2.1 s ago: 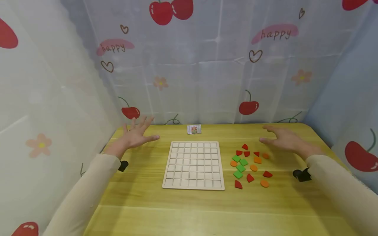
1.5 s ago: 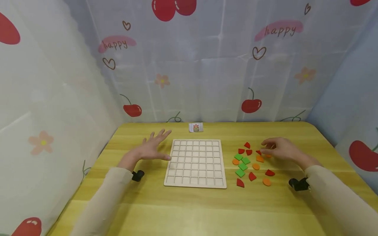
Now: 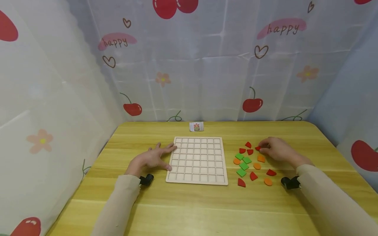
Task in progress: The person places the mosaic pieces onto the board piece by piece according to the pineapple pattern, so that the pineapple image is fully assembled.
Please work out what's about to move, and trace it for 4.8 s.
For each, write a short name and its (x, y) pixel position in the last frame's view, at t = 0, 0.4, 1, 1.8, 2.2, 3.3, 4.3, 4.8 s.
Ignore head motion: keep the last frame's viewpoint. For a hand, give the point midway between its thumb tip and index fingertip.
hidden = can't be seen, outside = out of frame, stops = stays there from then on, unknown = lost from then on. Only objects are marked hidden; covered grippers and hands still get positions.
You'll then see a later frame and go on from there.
red triangle piece: (258, 148) (237, 139) (202, 141) (197, 144) stops
red quarter-circle piece: (248, 145) (248, 145) (248, 145) (248, 145) (248, 145) (250, 145) (244, 140) (215, 138)
right hand: (261, 148) (240, 140) (205, 140) (200, 143) (205, 141) (251, 146) (247, 142) (219, 140)

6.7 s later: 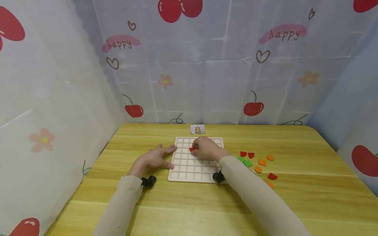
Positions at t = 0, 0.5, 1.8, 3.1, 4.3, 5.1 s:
orange square piece: (262, 162) (262, 162) hidden (262, 162) (225, 151) (200, 149)
right hand: (194, 151) (195, 151) (206, 145) (262, 163) (226, 152) (201, 150)

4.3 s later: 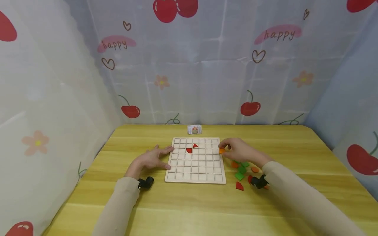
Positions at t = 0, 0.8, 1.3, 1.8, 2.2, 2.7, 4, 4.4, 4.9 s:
orange square piece: (222, 151) (197, 149) stops
red quarter-circle piece: (248, 155) (248, 155) (248, 155) (248, 155) (248, 155) hidden (249, 155) (242, 146) (217, 141)
right hand: (223, 152) (197, 150) (196, 152) (197, 145) (199, 147) (212, 148) (249, 157) (243, 149) (218, 144)

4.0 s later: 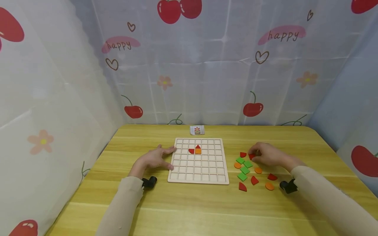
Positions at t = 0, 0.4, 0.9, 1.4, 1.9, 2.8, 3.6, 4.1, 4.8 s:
red quarter-circle piece: (252, 156) (245, 147) (220, 142) (206, 148) (204, 150) stops
right hand: (252, 158) (246, 149) (221, 144) (207, 150) (204, 151) (207, 150) (243, 155) (261, 163) (275, 177)

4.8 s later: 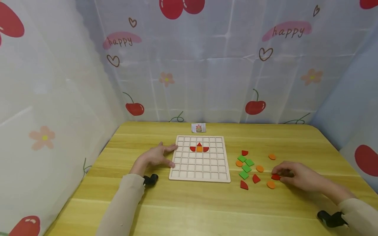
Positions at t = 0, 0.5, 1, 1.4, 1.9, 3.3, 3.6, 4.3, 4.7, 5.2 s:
red quarter-circle piece: (276, 177) (275, 175) (276, 176) (276, 177) (256, 158) (192, 155) stops
right hand: (277, 176) (278, 178) (277, 175) (277, 176) (259, 161) (196, 155) (196, 156) (209, 155) (229, 158) (255, 166)

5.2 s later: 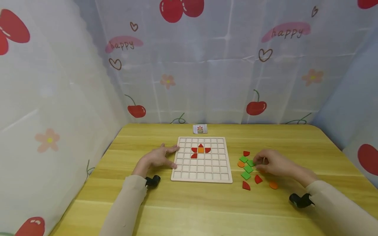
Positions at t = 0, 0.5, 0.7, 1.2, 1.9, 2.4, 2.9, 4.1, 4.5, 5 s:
orange rounded piece: hidden (265, 171) (266, 171) (259, 167) (225, 156) (208, 154) (200, 155) stops
red quarter-circle piece: (258, 179) (258, 179) (258, 179) (258, 179) (258, 179) (258, 179) (258, 179) (258, 179) (257, 179) (264, 172)
right hand: (256, 166) (265, 171) (265, 171) (259, 167) (226, 158) (209, 156) (202, 155) (245, 172) (257, 180) (266, 175)

